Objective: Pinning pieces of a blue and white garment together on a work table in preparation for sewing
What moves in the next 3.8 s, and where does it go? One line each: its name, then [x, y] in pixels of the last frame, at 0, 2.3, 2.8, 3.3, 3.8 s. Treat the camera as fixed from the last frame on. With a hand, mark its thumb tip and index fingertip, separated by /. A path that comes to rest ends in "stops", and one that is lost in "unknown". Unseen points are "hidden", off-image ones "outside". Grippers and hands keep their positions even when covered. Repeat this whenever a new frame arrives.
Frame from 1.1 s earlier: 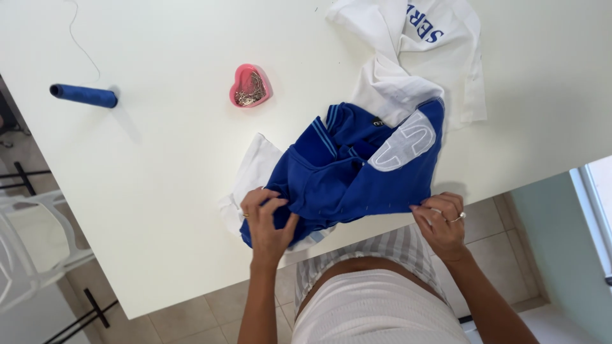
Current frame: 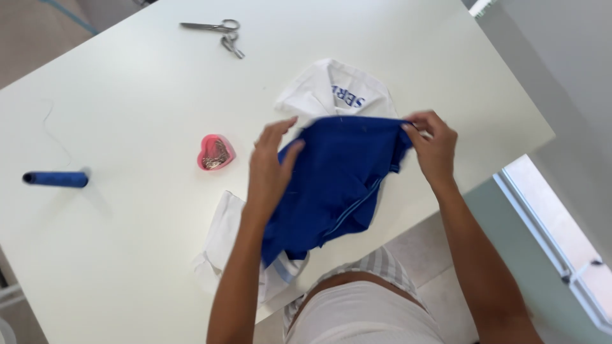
blue and white garment: [325, 177] outside [388, 128] [389, 139] [421, 54]
left hand: [297, 143]/[294, 124] outside [426, 183]/[435, 176] [327, 124]/[326, 117] [507, 92]/[512, 70]

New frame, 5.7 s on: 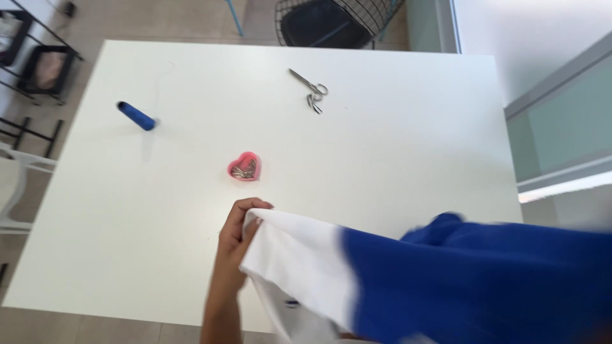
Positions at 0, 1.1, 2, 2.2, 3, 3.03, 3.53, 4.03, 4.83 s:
blue and white garment: [421, 282] [357, 268] [365, 272] [331, 277] [334, 254] [335, 255] [326, 256] [347, 292] [268, 272]
left hand: [261, 221]/[269, 213] [327, 222]/[319, 219] [243, 331]/[247, 325] [270, 316]/[267, 298] [287, 215]/[295, 219] [287, 215]/[295, 219] [275, 211]/[275, 214] [248, 300]/[252, 290] [218, 236]/[218, 236]
right hand: [523, 204]/[524, 186] [397, 196]/[395, 193] [428, 167]/[416, 155] [345, 212]/[335, 204] [359, 252]/[361, 239] [359, 248]/[363, 233] [387, 211]/[387, 208] [470, 224]/[483, 225] [283, 189]/[284, 182]

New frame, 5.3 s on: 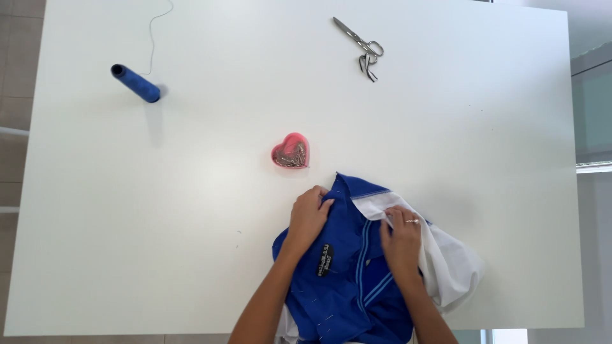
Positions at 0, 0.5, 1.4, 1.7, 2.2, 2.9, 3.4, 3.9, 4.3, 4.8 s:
blue and white garment: [363, 268] [372, 250] [363, 254] [367, 246] [368, 248] [364, 249] [363, 251] [359, 253] [356, 250] [349, 250]
small bunch of straight pins: hidden hidden hidden hidden hidden [337, 190] [324, 199] [312, 208] [313, 212] [250, 186]
left hand: [332, 199]/[327, 197] [339, 192]/[336, 191] [343, 190]/[335, 185] [348, 176]/[343, 174] [343, 170]/[341, 171] [328, 182]/[328, 184] [321, 197]/[321, 194] [310, 208]/[310, 205] [305, 202]/[307, 200] [281, 222]/[286, 222]
right hand: [383, 222]/[386, 214] [429, 148]/[431, 149] [354, 196]/[355, 194] [352, 186]/[354, 186] [345, 186]/[349, 187] [340, 198]/[341, 197] [324, 203]/[325, 203] [314, 212]/[315, 213] [316, 219]/[317, 218] [252, 189]/[259, 185]

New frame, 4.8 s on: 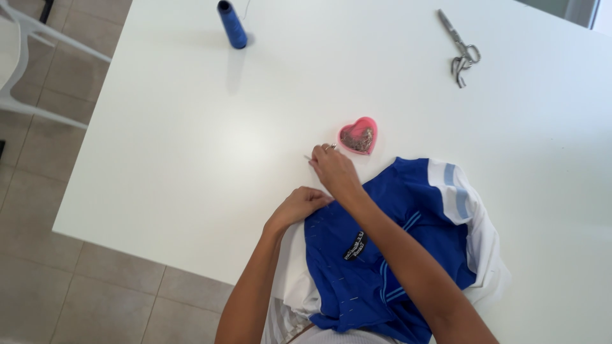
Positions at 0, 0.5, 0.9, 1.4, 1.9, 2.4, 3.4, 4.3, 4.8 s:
blue and white garment: [392, 248] [390, 251] [391, 251] [389, 250] [386, 252] [387, 254] [393, 255] [398, 257] [407, 263]
straight pin: hidden hidden hidden [330, 211] [319, 167] [305, 169] stops
straight pin: hidden hidden hidden hidden hidden hidden [315, 178] [302, 170] [302, 170]
left hand: [331, 201]/[334, 204] [342, 197]/[343, 198] [341, 195]/[341, 197] [327, 206]/[329, 206] [312, 206]/[313, 211] [318, 223]/[314, 215] [318, 216]/[315, 213] [320, 218]/[320, 218] [336, 215]/[334, 214]
right hand: [309, 162]/[317, 160] [345, 210]/[352, 205] [351, 214]/[355, 214] [329, 216]/[333, 216] [320, 172]/[326, 172] [320, 174]/[324, 170] [315, 176]/[321, 176] [431, 182]/[429, 175] [453, 183]/[451, 184]

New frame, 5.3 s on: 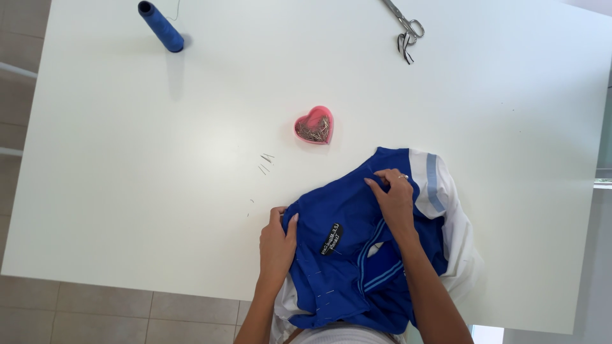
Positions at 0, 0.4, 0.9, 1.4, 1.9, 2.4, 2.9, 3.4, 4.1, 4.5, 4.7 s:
blue and white garment: [371, 244] [369, 246] [380, 243] [389, 237] [394, 223] [396, 221] [393, 225] [392, 224] [384, 229] [377, 231] [378, 230]
left hand: [295, 213]/[290, 213] [288, 213]/[294, 217] [334, 185]/[325, 187] [379, 159]/[379, 153] [390, 145]/[389, 140] [388, 143]/[393, 142] [383, 155]/[383, 151] [386, 154]/[384, 151] [348, 166]/[345, 166] [336, 165]/[338, 167] [337, 165]/[337, 166]
right hand: [366, 179]/[376, 178] [386, 233]/[383, 224] [381, 175]/[383, 170] [399, 162]/[397, 156] [395, 153]/[393, 152] [395, 149]/[395, 156] [396, 151]/[396, 159] [396, 150]/[394, 159] [356, 158]/[356, 164] [350, 147]/[353, 142] [322, 133]/[321, 129]

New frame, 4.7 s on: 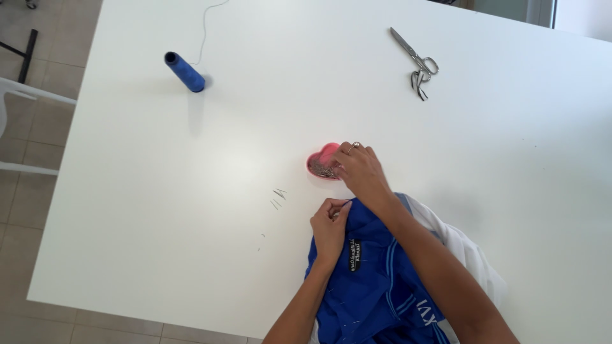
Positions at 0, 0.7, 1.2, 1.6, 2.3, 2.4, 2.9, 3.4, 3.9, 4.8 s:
straight pin: hidden [333, 177] [368, 175] [364, 199] [371, 202] [371, 201] [375, 204] hidden hidden hidden
left hand: [348, 202]/[348, 203] [350, 202]/[350, 203] [351, 203]/[351, 203] [356, 201]/[355, 199] [366, 204]/[368, 198] [367, 203]/[366, 198] [369, 199]/[368, 194] [388, 206]/[390, 199] [381, 227]/[368, 214] [391, 213]/[383, 214]
right hand: [333, 170]/[332, 166] [341, 180]/[340, 180] [372, 176]/[371, 173] [372, 195]/[369, 197] [375, 203]/[375, 204] [376, 202]/[377, 204] [382, 205]/[382, 204] [379, 214]/[385, 199] [393, 203]/[393, 199] [400, 196]/[399, 200]

